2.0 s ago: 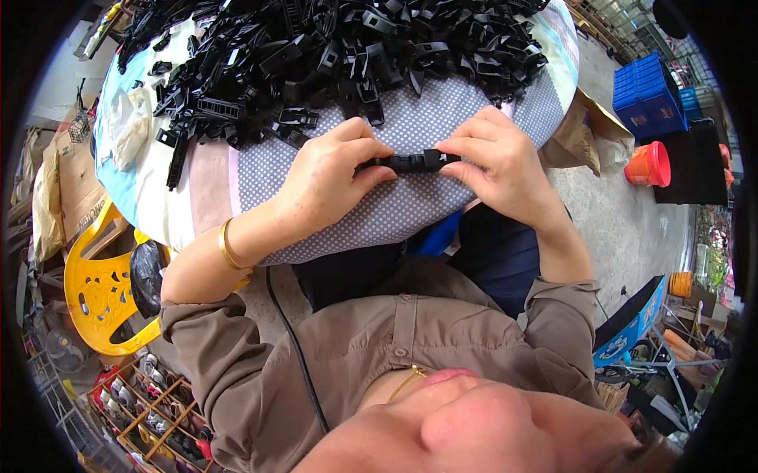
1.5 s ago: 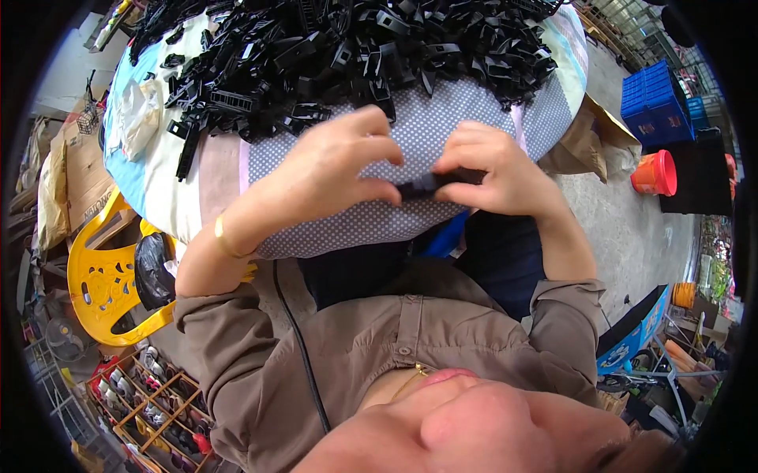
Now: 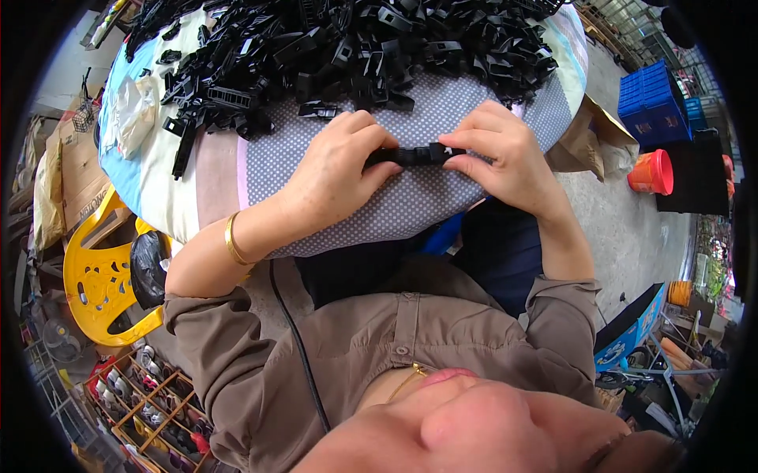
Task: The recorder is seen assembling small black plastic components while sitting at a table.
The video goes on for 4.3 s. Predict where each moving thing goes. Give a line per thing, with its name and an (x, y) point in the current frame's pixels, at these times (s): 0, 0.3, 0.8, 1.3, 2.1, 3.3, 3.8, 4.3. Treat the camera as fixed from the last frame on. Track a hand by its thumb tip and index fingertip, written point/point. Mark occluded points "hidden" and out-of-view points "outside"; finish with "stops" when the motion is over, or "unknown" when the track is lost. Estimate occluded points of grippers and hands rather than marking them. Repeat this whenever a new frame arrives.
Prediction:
small black plastic clip: (447, 153) (432, 161) hidden hidden hidden hidden hidden hidden
long black plastic body: hidden hidden hidden (314, 91) (389, 149) (395, 152) (414, 167) (417, 206)
small black plastic clip: hidden hidden (400, 102) (408, 110) (455, 136) (436, 148) (436, 164) (437, 202)
left hand: (386, 169)/(387, 148) (399, 174)/(399, 155) (249, 114)/(243, 78) (318, 103)/(317, 82) (377, 156)/(404, 137) (377, 164)/(373, 146) (354, 142)/(357, 114) (286, 95)/(284, 71)
right hand: (451, 167)/(444, 141) (435, 171)/(429, 149) (430, 144)/(421, 114) (408, 113)/(415, 102) (452, 148)/(445, 124) (436, 164)/(430, 136) (432, 177)/(427, 148) (405, 100)/(397, 78)

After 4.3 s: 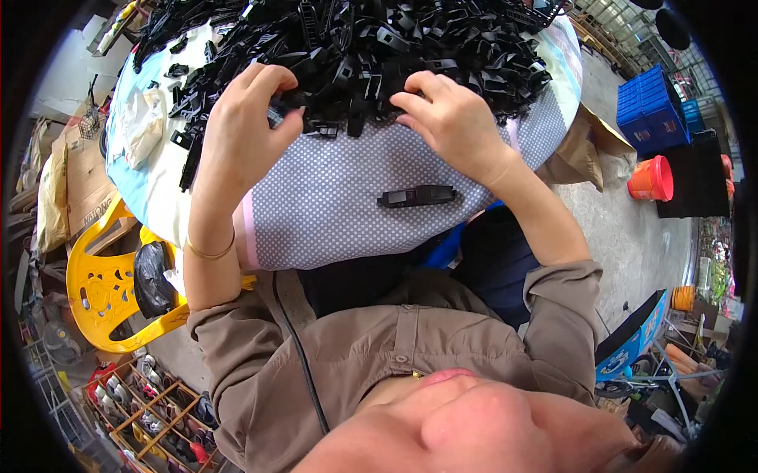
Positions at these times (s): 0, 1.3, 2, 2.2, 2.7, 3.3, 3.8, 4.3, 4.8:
long black plastic body: (282, 109) (364, 176) (401, 185) (405, 184) (413, 197) stops
small black plastic clip: hidden (427, 178) (438, 183) (450, 179) (433, 195) stops
small black plastic clip: hidden (389, 156) (389, 156) (389, 156) (389, 156) (418, 151) (462, 150) (458, 145) (467, 139)
left hand: (290, 113)/(288, 89) (342, 183)/(345, 156) (387, 199)/(383, 180) (388, 199)/(383, 182) (391, 213)/(392, 177) (274, 145)/(242, 103) (298, 127)/(315, 84) (342, 121)/(362, 98) (429, 136)/(416, 94)
right hand: (403, 117)/(396, 96) (427, 193)/(417, 167) (449, 194)/(440, 170) (459, 193)/(453, 170) (439, 205)/(432, 182) (406, 166)/(394, 135) (454, 166)/(453, 141) (448, 160)/(450, 136) (456, 155)/(460, 129)

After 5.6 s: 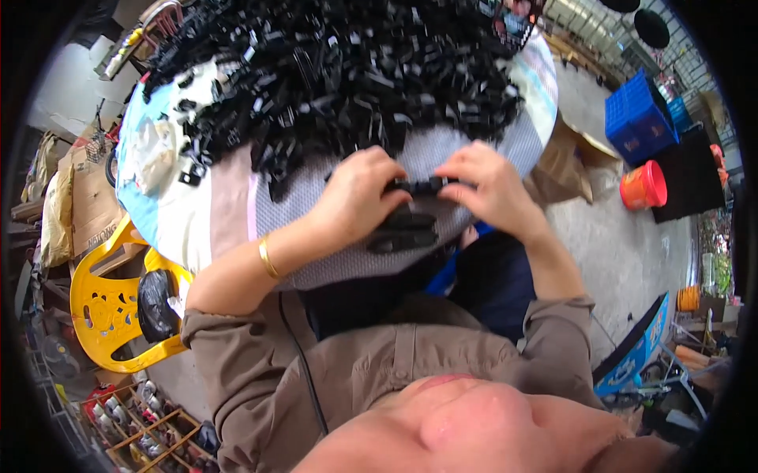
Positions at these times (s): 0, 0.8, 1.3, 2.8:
long black plastic body: (409, 187) (414, 193) (420, 197) hidden
small black plastic clip: (443, 182) (431, 192) (436, 195) hidden
left hand: (400, 194)/(399, 176) (397, 270)/(393, 181) (407, 253)/(405, 190) (411, 260)/(407, 194)
right hand: (447, 193)/(441, 173) (444, 247)/(445, 166) (450, 213)/(446, 175) (415, 264)/(404, 223)

